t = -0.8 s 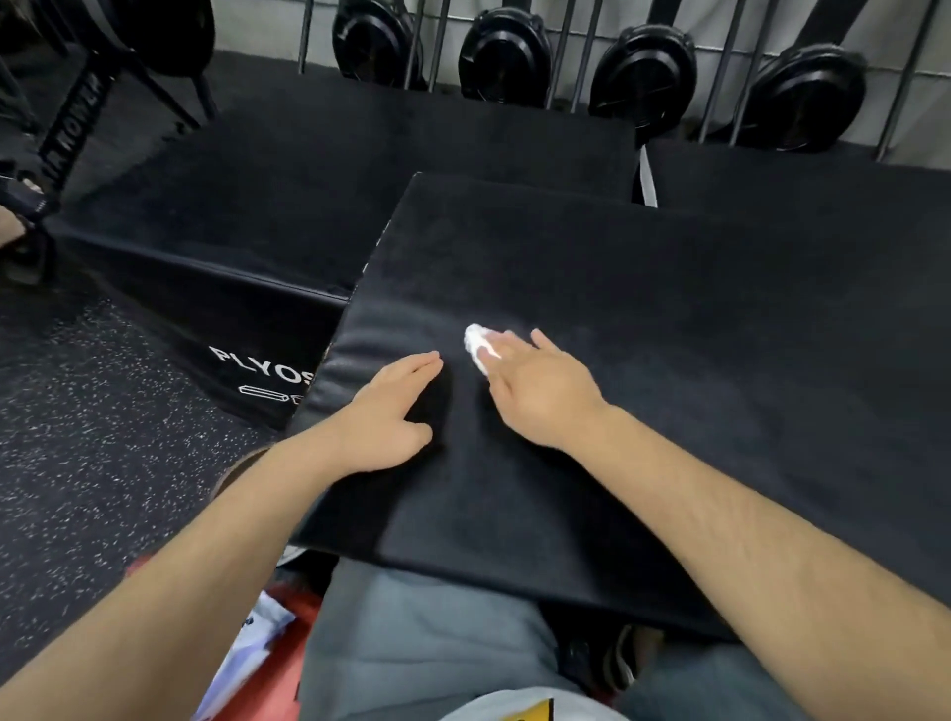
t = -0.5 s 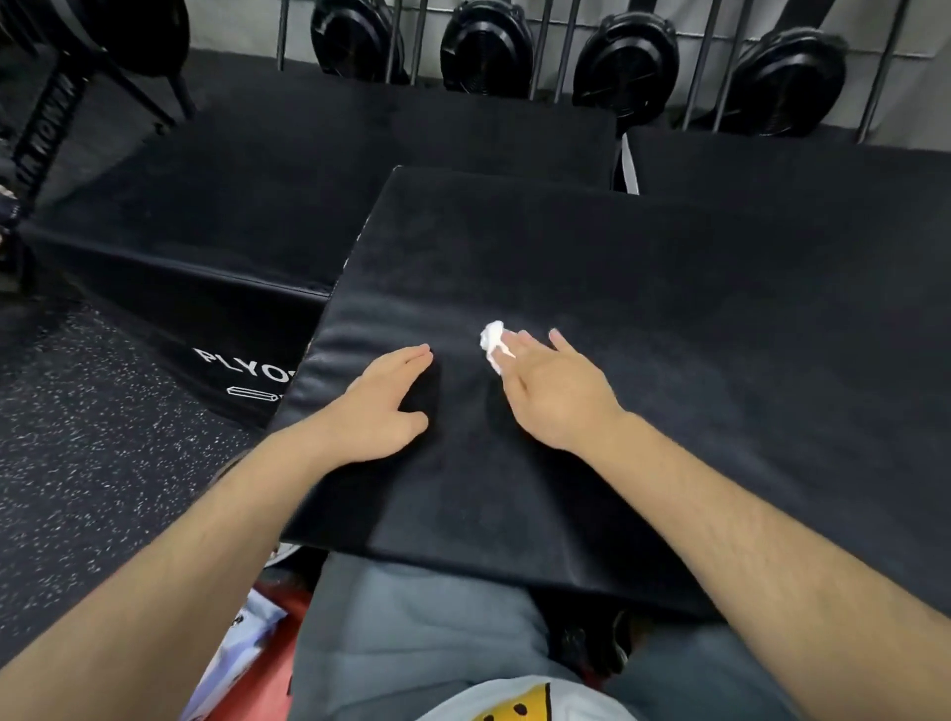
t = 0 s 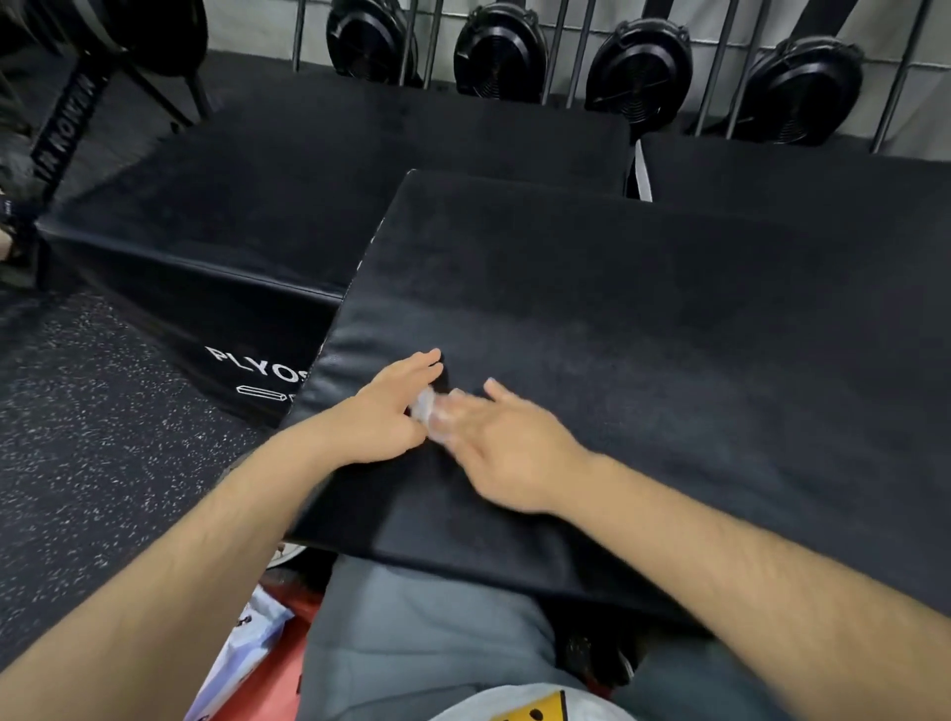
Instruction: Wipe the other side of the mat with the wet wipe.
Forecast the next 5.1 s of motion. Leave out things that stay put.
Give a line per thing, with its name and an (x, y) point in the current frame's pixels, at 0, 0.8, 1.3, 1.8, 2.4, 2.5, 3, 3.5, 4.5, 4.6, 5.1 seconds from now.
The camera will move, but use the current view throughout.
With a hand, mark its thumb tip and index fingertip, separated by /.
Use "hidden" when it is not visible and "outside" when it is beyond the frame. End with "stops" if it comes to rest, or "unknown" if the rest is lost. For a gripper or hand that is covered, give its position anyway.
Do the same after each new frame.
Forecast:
white wet wipe: (428, 409) (318, 398) (379, 401) (445, 405) (520, 460) (500, 501) (504, 524) (430, 528) (292, 465) (268, 529) (207, 453)
left hand: (419, 431)/(438, 361) (320, 406)/(332, 374) (357, 421)/(368, 390) (406, 423)/(422, 386) (466, 480)/(486, 433) (477, 495)/(500, 453) (437, 527)/(442, 509) (298, 466)/(307, 436) (249, 467)/(272, 431) (239, 480)/(267, 437) (187, 488)/(201, 459)
right hand: (459, 432)/(428, 400) (329, 418)/(315, 382) (343, 475)/(328, 455) (463, 439)/(439, 394) (549, 498)/(515, 457) (526, 543)/(490, 499) (530, 559)/(509, 532) (467, 542)/(442, 543) (311, 466)/(290, 482) (285, 522)/(265, 534) (201, 452)/(202, 443)

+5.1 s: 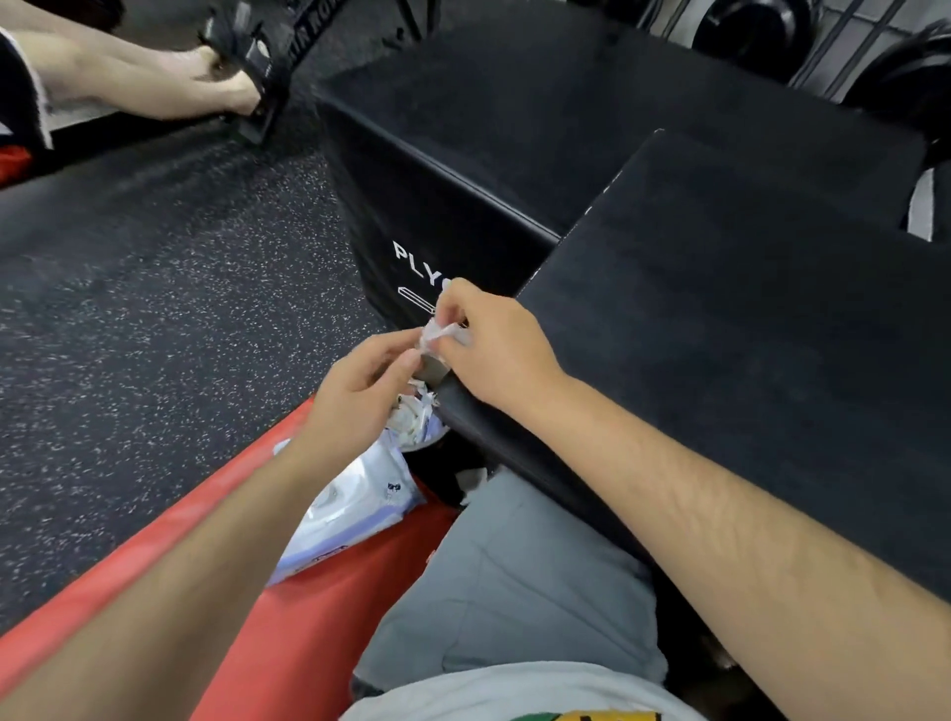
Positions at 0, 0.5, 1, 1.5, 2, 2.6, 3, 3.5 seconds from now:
white wet wipe: (441, 334) (368, 268) hidden hidden hidden hidden hidden hidden
black padded mat: (825, 409) (825, 409) (825, 409) (825, 409) (825, 409) (825, 409) (919, 445) (931, 446)
left hand: (412, 358)/(430, 338) (366, 282)/(369, 257) (362, 308)/(373, 293) (694, 248)/(700, 244) (852, 332)/(847, 322) (771, 551)/(774, 497) (723, 613)/(789, 499) (759, 511)/(843, 489)
right hand: (437, 332)/(442, 325) (381, 285)/(369, 254) (419, 287)/(411, 298) (733, 273)/(723, 284) (871, 351)/(856, 353) (753, 605)/(782, 522) (800, 615)/(811, 509) (873, 581)/(856, 483)

